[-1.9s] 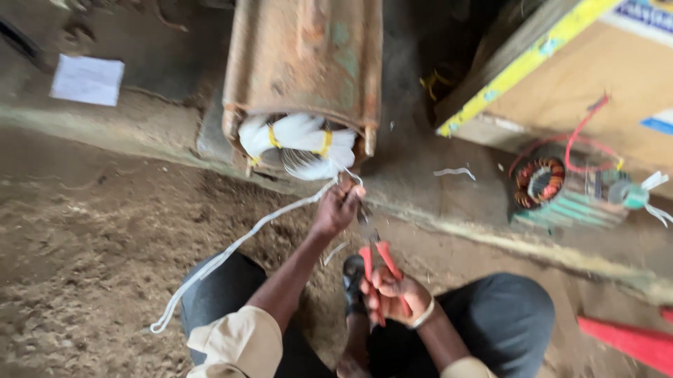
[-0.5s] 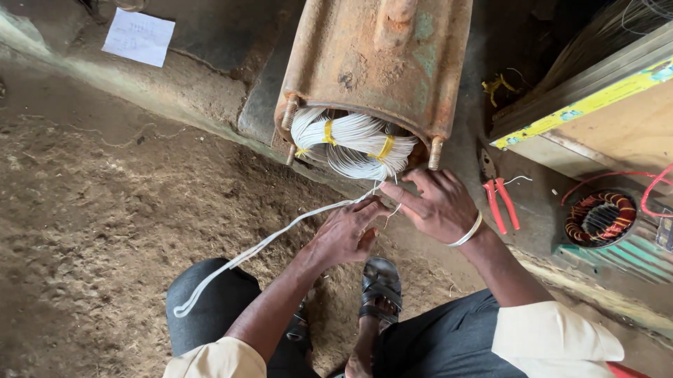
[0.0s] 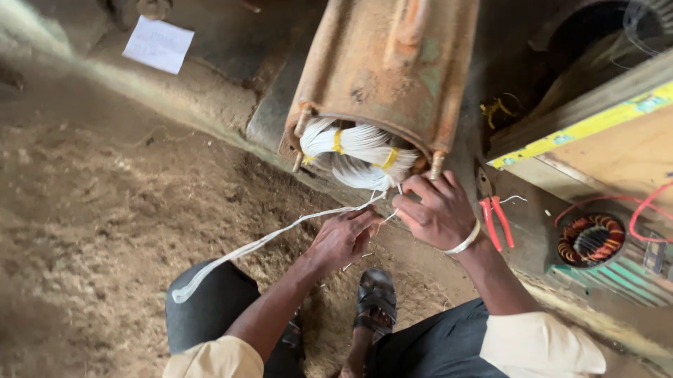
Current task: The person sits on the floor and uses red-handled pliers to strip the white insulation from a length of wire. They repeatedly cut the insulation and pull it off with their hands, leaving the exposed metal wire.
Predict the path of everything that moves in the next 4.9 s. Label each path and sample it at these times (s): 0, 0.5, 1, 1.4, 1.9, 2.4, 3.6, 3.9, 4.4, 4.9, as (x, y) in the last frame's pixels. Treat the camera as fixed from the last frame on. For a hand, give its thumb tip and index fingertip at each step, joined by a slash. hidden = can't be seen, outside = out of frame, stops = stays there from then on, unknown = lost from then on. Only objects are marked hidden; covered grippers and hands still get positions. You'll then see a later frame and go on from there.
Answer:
white insulated wire leads: (321, 214) (318, 215) (326, 212) (325, 207) (327, 208) (324, 211) outside stops
left hand: (366, 233)/(385, 219) (361, 225)/(383, 216) (372, 221)/(387, 209) (379, 226)/(386, 212) (392, 221)/(381, 216) (391, 222)/(386, 215) outside outside outside (424, 359)/(421, 332)
right hand: (398, 210)/(399, 203) (385, 232)/(391, 208) (393, 230)/(387, 205) (397, 222)/(392, 206) (401, 219)/(400, 208) (395, 217)/(402, 212) (310, 329)/(313, 320) (322, 304)/(325, 294) (415, 331)/(414, 311) (454, 355)/(454, 335)

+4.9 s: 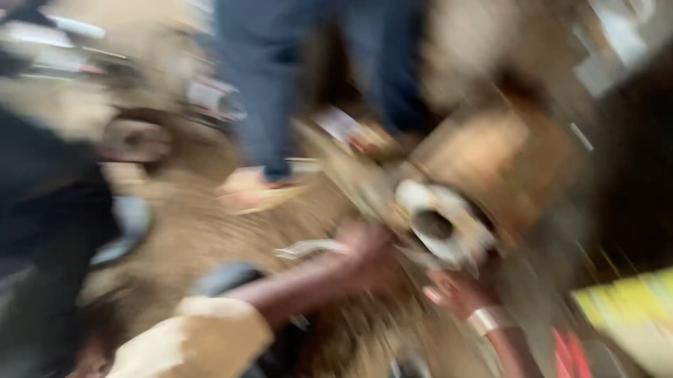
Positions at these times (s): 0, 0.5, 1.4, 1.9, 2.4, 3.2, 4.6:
white insulated wire leads: (316, 247) (344, 231) (380, 190) (372, 190) (379, 183) (366, 172) (372, 158)
left hand: (385, 275)/(390, 254) (309, 272)/(306, 274) (357, 254)/(355, 254) (344, 229)/(344, 242) (350, 238)/(341, 241) (315, 214)/(319, 206) (339, 162)/(358, 144)
right hand: (423, 292)/(429, 277) (374, 245)/(367, 239) (379, 190)/(379, 191) (368, 198)/(364, 193) (367, 196)/(365, 195) (368, 220)/(369, 209) (384, 172)/(383, 158)

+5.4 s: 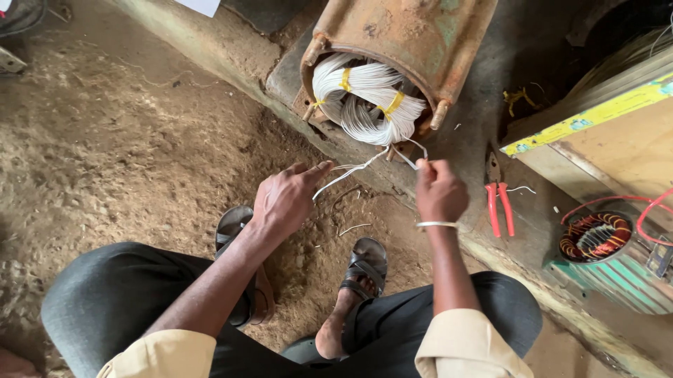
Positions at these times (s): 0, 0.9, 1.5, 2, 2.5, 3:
white insulated wire leads: (350, 171) (371, 177) (355, 197) (362, 174) (358, 205) (350, 199)
left hand: (299, 181)/(329, 163) (315, 198)/(336, 187) (362, 235)/(344, 205) (307, 163)/(326, 179) (347, 237)/(354, 208) (356, 244)/(361, 206)
right hand: (423, 160)/(425, 171) (379, 181)/(367, 178) (366, 178)/(364, 185) (363, 173)/(361, 181) (360, 176)/(369, 197) (370, 179)/(373, 183)

